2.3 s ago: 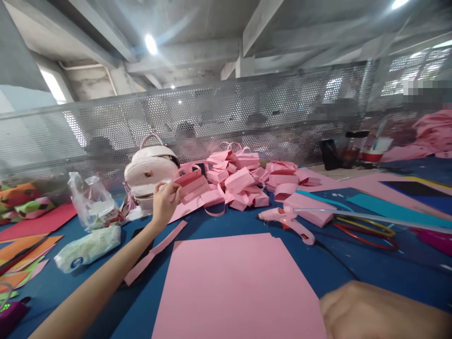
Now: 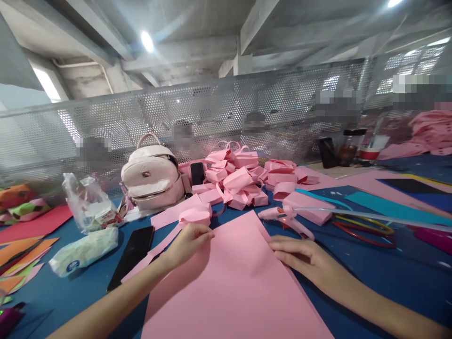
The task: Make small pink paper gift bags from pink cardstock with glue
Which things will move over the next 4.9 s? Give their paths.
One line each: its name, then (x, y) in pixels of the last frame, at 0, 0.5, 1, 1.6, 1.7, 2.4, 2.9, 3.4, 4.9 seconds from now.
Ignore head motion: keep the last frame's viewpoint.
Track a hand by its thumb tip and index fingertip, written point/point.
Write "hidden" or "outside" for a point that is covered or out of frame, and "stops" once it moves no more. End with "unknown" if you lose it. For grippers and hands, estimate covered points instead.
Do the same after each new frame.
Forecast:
pink cardstock sheet: (230, 281) (228, 283) (229, 278) (233, 269) (234, 269) (233, 269) (232, 272) (232, 273) (234, 276)
stack of pink cardstock sheets: hidden (251, 226) (248, 227) (251, 225) (252, 226) (257, 238) hidden hidden (253, 232)
left hand: (218, 233)/(209, 243) (214, 241)/(221, 239) (227, 271)/(219, 247) (219, 265)/(220, 239) (219, 265)/(222, 243) (217, 255)/(214, 248) (220, 251)/(217, 256) (217, 251)/(215, 256) (223, 265)/(228, 236)
right hand: (270, 252)/(262, 249) (262, 247)/(261, 259) (250, 244)/(262, 256) (256, 247)/(266, 257) (256, 246)/(267, 257) (256, 244)/(265, 257) (255, 256)/(257, 258) (256, 246)/(256, 258) (261, 272)/(255, 263)

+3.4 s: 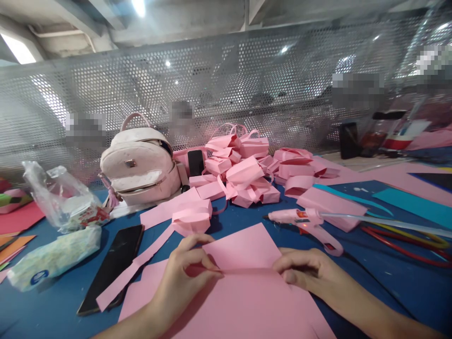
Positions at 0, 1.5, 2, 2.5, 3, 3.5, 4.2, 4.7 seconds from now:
pink cardstock sheet: (237, 297) (239, 298) (236, 308) (239, 321) (252, 332) outside outside (227, 317)
stack of pink cardstock sheets: hidden (267, 243) (252, 271) (261, 285) (271, 287) (274, 301) (286, 323) (272, 252)
left hand: (218, 268)/(216, 277) (225, 287)/(233, 249) (224, 275)/(228, 270) (233, 304)/(247, 297) (241, 328)/(252, 315) outside outside (191, 193)/(197, 189)
right hand: (274, 272)/(272, 282) (278, 301)/(268, 286) (279, 285)/(271, 295) (280, 296)/(292, 311) (287, 337)/(275, 320) (301, 315)/(260, 287) outside/(279, 268) (279, 289)/(259, 269)

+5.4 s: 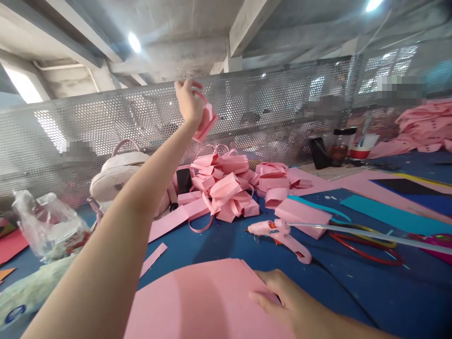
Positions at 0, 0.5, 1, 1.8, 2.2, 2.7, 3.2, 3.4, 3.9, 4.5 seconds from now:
small pink paper gift bag: (205, 122) (267, 196) stops
pink cardstock sheet: (205, 306) (219, 290) (209, 297) (202, 316) (208, 320) (218, 333) (214, 334) (215, 336) (214, 337) outside
left hand: (202, 90)/(213, 96) (237, 114)/(234, 110) (238, 123)/(236, 119) unknown
right hand: (250, 293)/(231, 289) (252, 295)/(241, 300) (251, 294)/(234, 294) (248, 298)/(230, 286) (251, 283)/(239, 252) (258, 275)/(241, 236) (260, 293)/(241, 252) (261, 296)/(242, 256) (258, 301)/(241, 265) (256, 303)/(241, 265)

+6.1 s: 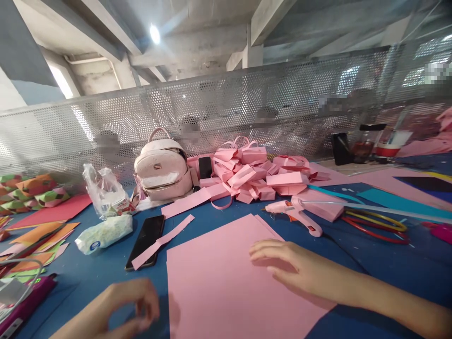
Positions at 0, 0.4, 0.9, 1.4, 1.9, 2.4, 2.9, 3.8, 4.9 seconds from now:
pink cardstock sheet: (232, 284) (231, 279) (231, 278) (224, 257) (245, 277) (246, 281) (249, 280) (250, 266) (223, 239)
left hand: (153, 310)/(158, 303) (183, 260)/(179, 245) (183, 248)/(187, 242) (168, 229)/(166, 226) (184, 265)/(186, 240) (183, 238)/(185, 235) (182, 259)/(181, 249) (200, 246)/(204, 227) (209, 257)/(218, 246)
right hand: (269, 269)/(251, 263) (277, 283)/(261, 279) (278, 277)/(255, 247) (281, 240)/(263, 218) (285, 252)/(270, 250) (290, 259)/(272, 258) (292, 258)/(274, 262) (297, 244)/(275, 236) (237, 253)/(226, 239)

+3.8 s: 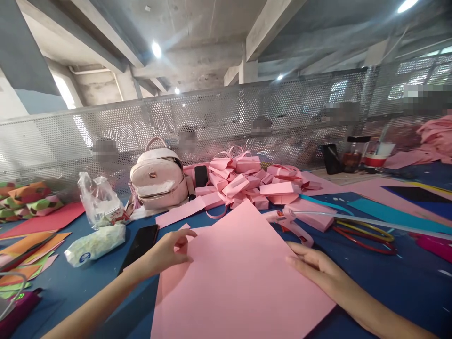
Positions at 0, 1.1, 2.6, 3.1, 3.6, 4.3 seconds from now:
pink cardstock sheet: (240, 278) (214, 250) (210, 257) (222, 275) (215, 252) (216, 271)
left hand: (191, 257)/(196, 238) (199, 269)/(209, 257) (186, 270)/(204, 245) (208, 306)/(217, 272) (187, 259)/(202, 245) (195, 271)/(209, 254)
right hand: (283, 254)/(265, 246) (228, 264)/(217, 250) (228, 269)/(212, 246) (228, 267)/(219, 256) (236, 258)/(231, 248) (229, 270)/(219, 247)

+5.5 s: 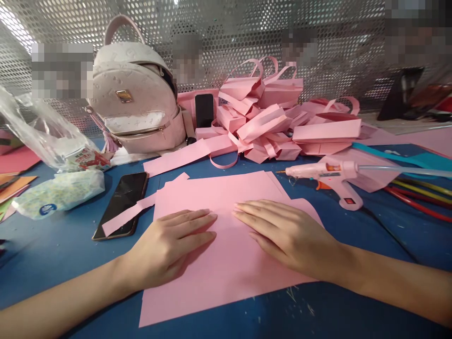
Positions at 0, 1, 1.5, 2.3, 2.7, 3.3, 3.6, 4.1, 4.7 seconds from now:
pink cardstock sheet: (227, 254) (228, 256) (228, 257) (228, 257) (229, 257) (236, 257) stops
left hand: (200, 239)/(220, 235) (202, 243)/(218, 240) (203, 245)/(218, 240) (202, 246)/(218, 241) (204, 244)/(217, 239) (204, 243)/(223, 236) (205, 243)/(222, 238) (203, 246)/(222, 241) (205, 248)/(222, 243)

